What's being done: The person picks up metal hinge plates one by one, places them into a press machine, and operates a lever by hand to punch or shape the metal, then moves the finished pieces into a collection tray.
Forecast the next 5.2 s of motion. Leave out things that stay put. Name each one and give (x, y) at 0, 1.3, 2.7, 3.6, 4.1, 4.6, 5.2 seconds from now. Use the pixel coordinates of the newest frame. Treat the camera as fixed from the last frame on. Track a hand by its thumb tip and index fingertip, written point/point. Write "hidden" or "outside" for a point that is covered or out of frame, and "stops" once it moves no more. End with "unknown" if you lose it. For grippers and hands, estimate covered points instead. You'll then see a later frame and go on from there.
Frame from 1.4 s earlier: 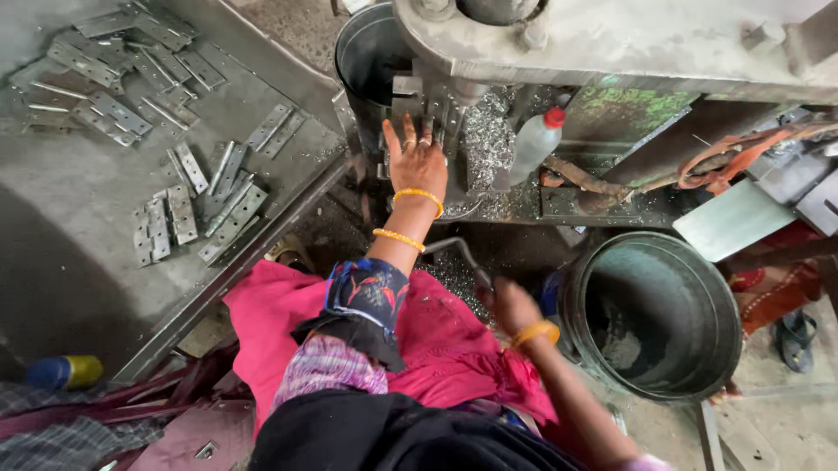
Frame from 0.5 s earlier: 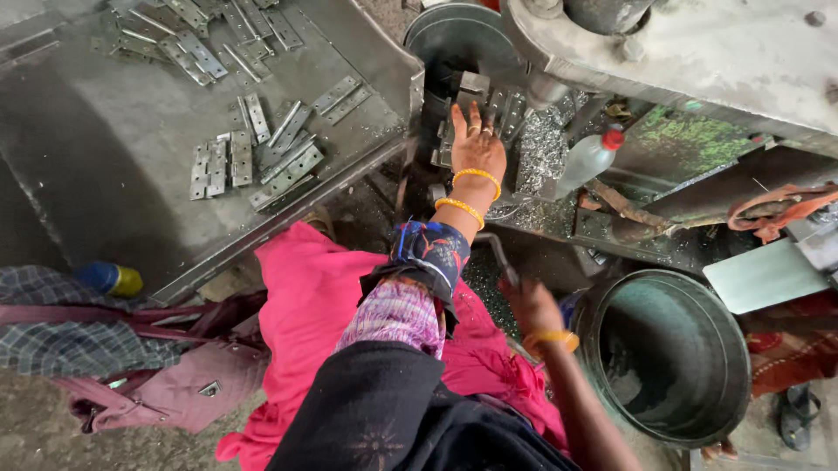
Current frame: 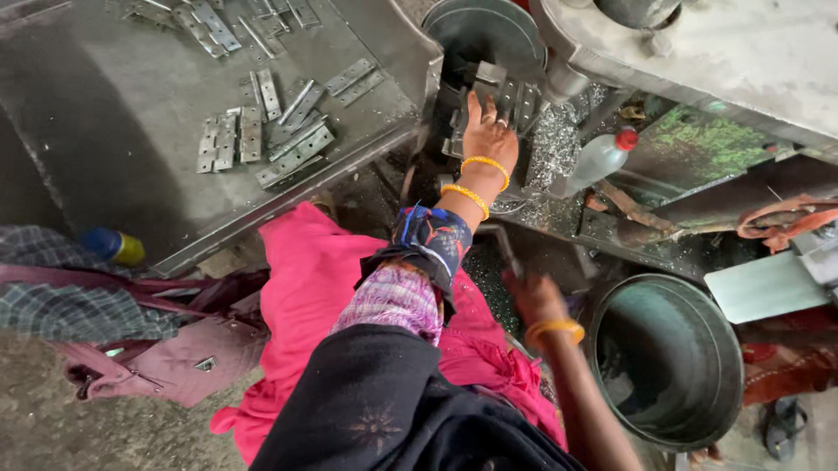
bent metal lever handle: (509, 256) (497, 263) (512, 248) (519, 240) (506, 259) stops
steel hinge: (296, 156) (296, 156) (318, 106) (512, 149) (512, 133) (513, 130) (519, 123)
left hand: (508, 136)/(501, 129) (500, 146)/(499, 129) (304, 119)/(296, 113) (500, 187)/(496, 166) (505, 177)/(496, 149) (493, 164)/(490, 150) (495, 151)/(492, 136)
right hand: (508, 272)/(533, 280) (496, 286)/(514, 294) (509, 274)/(532, 259) (512, 255)/(538, 238) (506, 283)/(524, 291) (515, 278)/(529, 280) (502, 278)/(518, 289)

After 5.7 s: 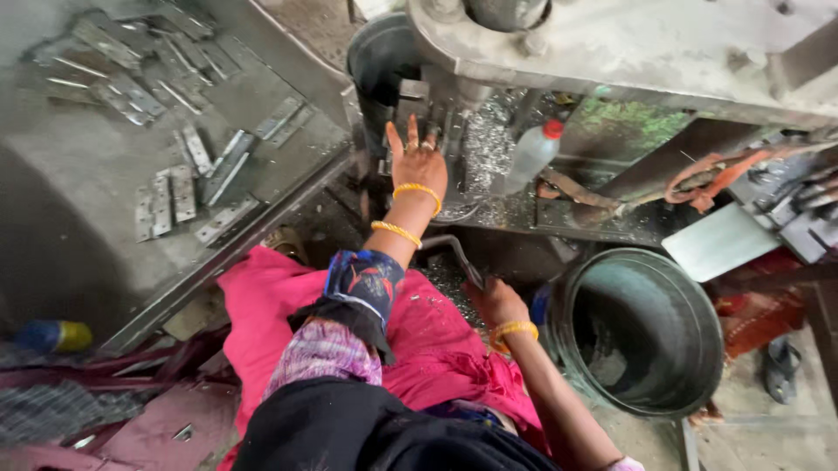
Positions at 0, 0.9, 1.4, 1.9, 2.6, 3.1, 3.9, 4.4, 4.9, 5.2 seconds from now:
bent metal lever handle: (465, 263) (461, 244) (467, 239) (466, 253) (466, 261) (465, 262) (473, 253) (470, 246) (468, 265) (477, 252)
steel hinge: (441, 128) (444, 191) (433, 176) (437, 149) (438, 125) (439, 121) (446, 109) (446, 109) hidden hidden
steel hinge: (225, 179) (225, 179) (225, 179) (225, 179) (225, 179) (225, 179) (441, 160) (437, 153) (439, 147) (441, 145)
left hand: (434, 161)/(437, 145) (437, 205)/(433, 190) (440, 201)/(434, 190) (434, 175)/(435, 160) (432, 155)/(433, 137) (445, 155)/(438, 147) (451, 164)/(442, 151) (446, 176)/(435, 162) (445, 184)/(437, 170) (445, 176)/(442, 161)
right hand: (465, 285)/(484, 291) (466, 239)/(486, 230) (472, 250)/(493, 238) (485, 264)/(498, 289) (478, 272)/(484, 291) (475, 283)/(487, 299) (495, 246)/(501, 249) (482, 248)/(500, 254) (480, 270)/(495, 293) (495, 263)/(511, 288)

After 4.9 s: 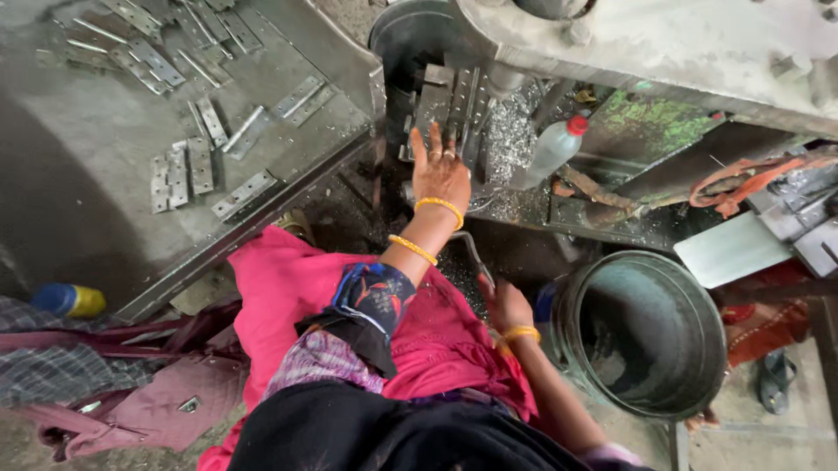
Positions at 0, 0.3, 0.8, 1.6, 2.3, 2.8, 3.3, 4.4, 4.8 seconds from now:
bent metal lever handle: (475, 259) (485, 247) (474, 257) (490, 250) (479, 226) (480, 245) (480, 256) (492, 251) (480, 251)
steel hinge: (461, 136) (463, 135) (461, 119) (459, 182) (456, 153) (459, 151) (461, 138) (471, 122) (459, 110)
left hand: (460, 176)/(452, 161) (460, 168)/(458, 152) (458, 154)/(455, 136) (447, 192)/(453, 173) (456, 182)/(449, 177) (467, 181)/(451, 171) (456, 163)/(450, 153) (461, 148)/(456, 136) (440, 139)/(443, 126)
right hand: (488, 265)/(500, 289) (503, 259)/(516, 285) (484, 264)/(492, 283) (514, 224)/(520, 228) (493, 227)/(509, 239) (500, 247)/(512, 277) (501, 260)/(509, 267) (507, 244)/(521, 275) (494, 265)/(499, 298)

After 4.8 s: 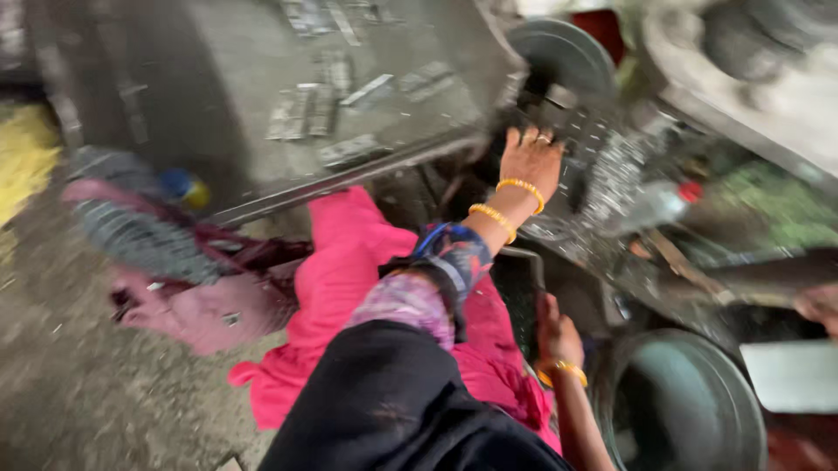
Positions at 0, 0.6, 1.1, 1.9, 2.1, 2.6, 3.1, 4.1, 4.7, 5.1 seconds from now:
bent metal lever handle: (538, 277) (559, 290) (552, 270) (535, 282) (551, 280) (543, 276) (533, 279) (551, 283) (537, 280) (537, 281)
steel hinge: (321, 110) (306, 107) (573, 189) (563, 174) (571, 173) (571, 161) (575, 144) (576, 173) (563, 167) (565, 156)
left hand: (546, 159)/(551, 147) (323, 110)/(322, 106) (550, 215)/(545, 208) (551, 190)/(554, 167) (550, 201)/(558, 180) (549, 187)/(553, 173) (559, 171)/(568, 148) (581, 197)/(573, 193) (552, 196)/(548, 186) (555, 180)/(560, 157)
right hand: (550, 296)/(541, 329) (611, 279)/(598, 285) (566, 274)/(577, 283) (542, 298)/(545, 323) (567, 283)/(565, 310) (557, 288)/(554, 303) (547, 298)/(539, 316) (582, 264)/(580, 266) (545, 291)/(550, 311) (560, 280)/(561, 306)

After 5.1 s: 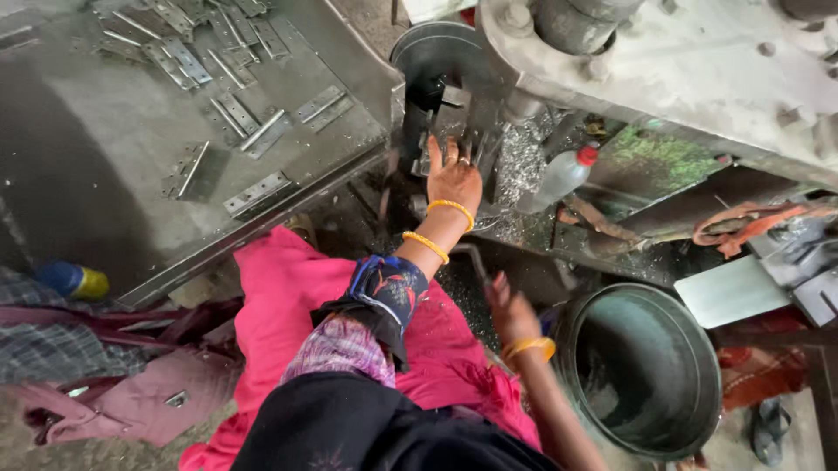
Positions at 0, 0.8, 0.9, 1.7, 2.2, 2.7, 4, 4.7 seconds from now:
bent metal lever handle: (481, 271) (485, 270) (474, 268) (483, 258) (484, 252) (485, 246) (484, 274) (490, 269)
steel hinge: (471, 148) (478, 132) (477, 125) (484, 124) (484, 124) (484, 124) hidden hidden
steel hinge: (258, 194) (258, 194) (258, 194) (265, 171) (444, 137) (478, 167) (479, 136) (496, 156)
left hand: (469, 172)/(470, 149) (472, 165)/(465, 149) (470, 153)/(465, 134) (284, 176)/(266, 153) (448, 153)/(444, 144) (473, 186)/(463, 172) (474, 159)/(472, 145) (506, 179)/(499, 177)
right hand: (499, 265)/(510, 289) (500, 257)/(511, 288) (483, 292)/(497, 316) (499, 262)/(509, 278) (497, 259)/(502, 273) (502, 248)/(517, 277) (505, 263)/(514, 289) (501, 258)/(507, 276)

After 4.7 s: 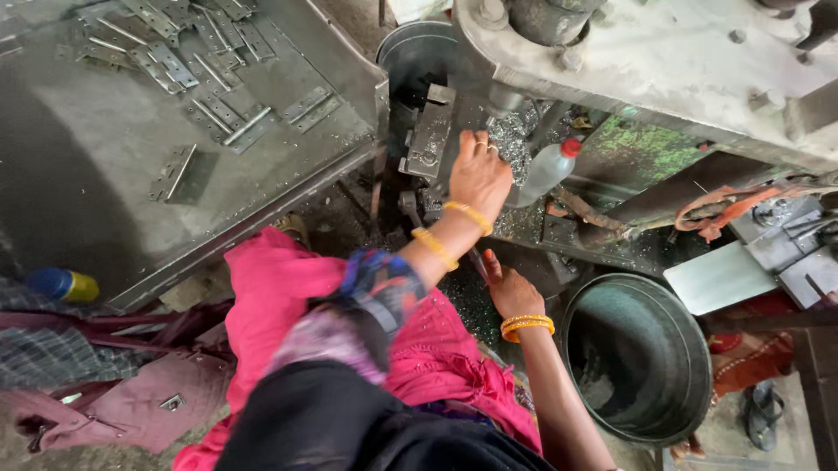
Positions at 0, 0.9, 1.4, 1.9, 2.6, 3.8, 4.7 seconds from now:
bent metal lever handle: (479, 266) (485, 258) (471, 271) (472, 272) (495, 254) (480, 262) (473, 276)
steel hinge: (482, 152) (453, 152) (467, 134) (460, 122) (472, 117) (472, 117) hidden
steel hinge: (312, 109) (312, 109) (312, 109) (312, 109) (330, 123) (456, 162) (468, 139)
left hand: (494, 175)/(487, 174) (462, 178)/(460, 161) (462, 171)/(459, 150) (424, 124)/(429, 110) (332, 142)/(317, 128) (456, 183)/(454, 162) (458, 159)/(455, 150)
right hand: (490, 254)/(496, 272) (504, 264)/(512, 294) (495, 270)/(505, 294) (477, 284)/(485, 308) (542, 233)/(535, 238) (500, 266)/(515, 296) (488, 283)/(502, 281)

